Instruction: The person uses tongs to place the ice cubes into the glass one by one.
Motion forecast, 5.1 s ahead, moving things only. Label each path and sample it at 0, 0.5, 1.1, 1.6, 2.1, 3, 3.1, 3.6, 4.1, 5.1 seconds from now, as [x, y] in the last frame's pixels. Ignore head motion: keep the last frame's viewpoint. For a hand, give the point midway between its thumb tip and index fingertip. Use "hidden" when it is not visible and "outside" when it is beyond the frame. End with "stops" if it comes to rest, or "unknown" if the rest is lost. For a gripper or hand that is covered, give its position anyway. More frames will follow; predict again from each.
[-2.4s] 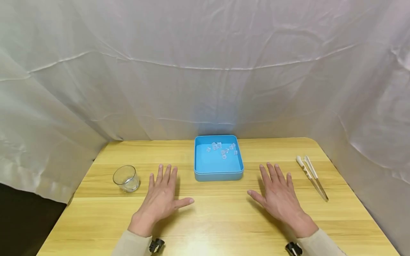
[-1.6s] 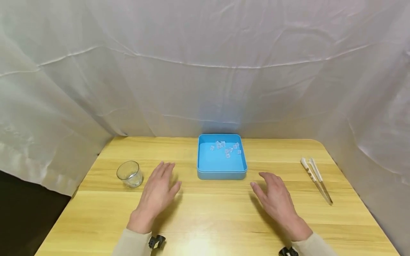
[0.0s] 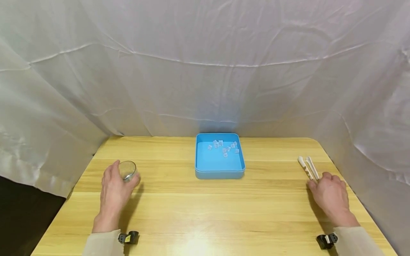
clear drinking glass: [128, 172] [128, 173] [130, 173] [147, 175] [162, 178] [192, 188] [195, 189] [208, 191] [212, 193] [213, 191]
white-tipped metal tongs: [312, 173] [312, 173] [311, 172] [311, 172] [311, 172] [311, 171] [311, 171] [311, 171] [309, 171] [282, 156]
left hand: [129, 168] [127, 168] [132, 170] [149, 171] [164, 176] [194, 186] [197, 187] [211, 190] [214, 191] [215, 191]
right hand: [317, 182] [318, 182] [317, 182] [318, 182] [319, 182] [318, 183] [318, 183] [318, 182] [319, 181] [293, 166]

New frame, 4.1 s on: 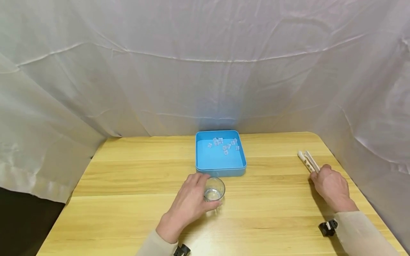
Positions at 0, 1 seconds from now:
white-tipped metal tongs: [311, 166] [285, 153]
right hand: [321, 175] [294, 161]

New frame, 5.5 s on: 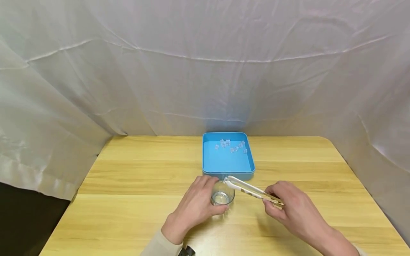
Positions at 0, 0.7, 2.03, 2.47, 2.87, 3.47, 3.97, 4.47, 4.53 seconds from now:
white-tipped metal tongs: [251, 191] [247, 198] [248, 198] [248, 198] [248, 198] [253, 174] [250, 160] [246, 156] [246, 156]
small clear ice cube: [227, 180] [224, 188] hidden hidden hidden hidden hidden hidden hidden
right hand: [267, 199] [262, 205] [262, 206] [262, 206] [261, 205] [265, 182] [261, 168] [256, 164] [256, 164]

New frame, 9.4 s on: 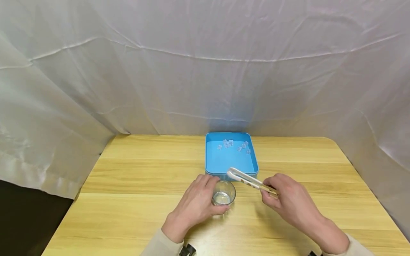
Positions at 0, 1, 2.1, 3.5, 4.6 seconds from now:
white-tipped metal tongs: [252, 181] [248, 195] [247, 195] [248, 196] [249, 168]
small clear ice cube: [230, 171] [225, 185] [224, 185] hidden hidden
right hand: [264, 190] [260, 203] [260, 202] [261, 204] [260, 175]

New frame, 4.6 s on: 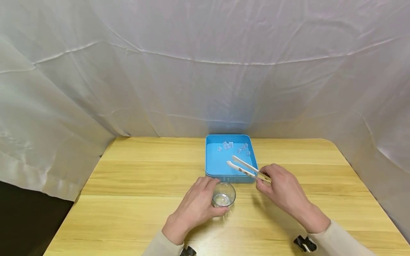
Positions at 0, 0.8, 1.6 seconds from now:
white-tipped metal tongs: [249, 170] [250, 158] hidden
right hand: [260, 177] [261, 166] unknown

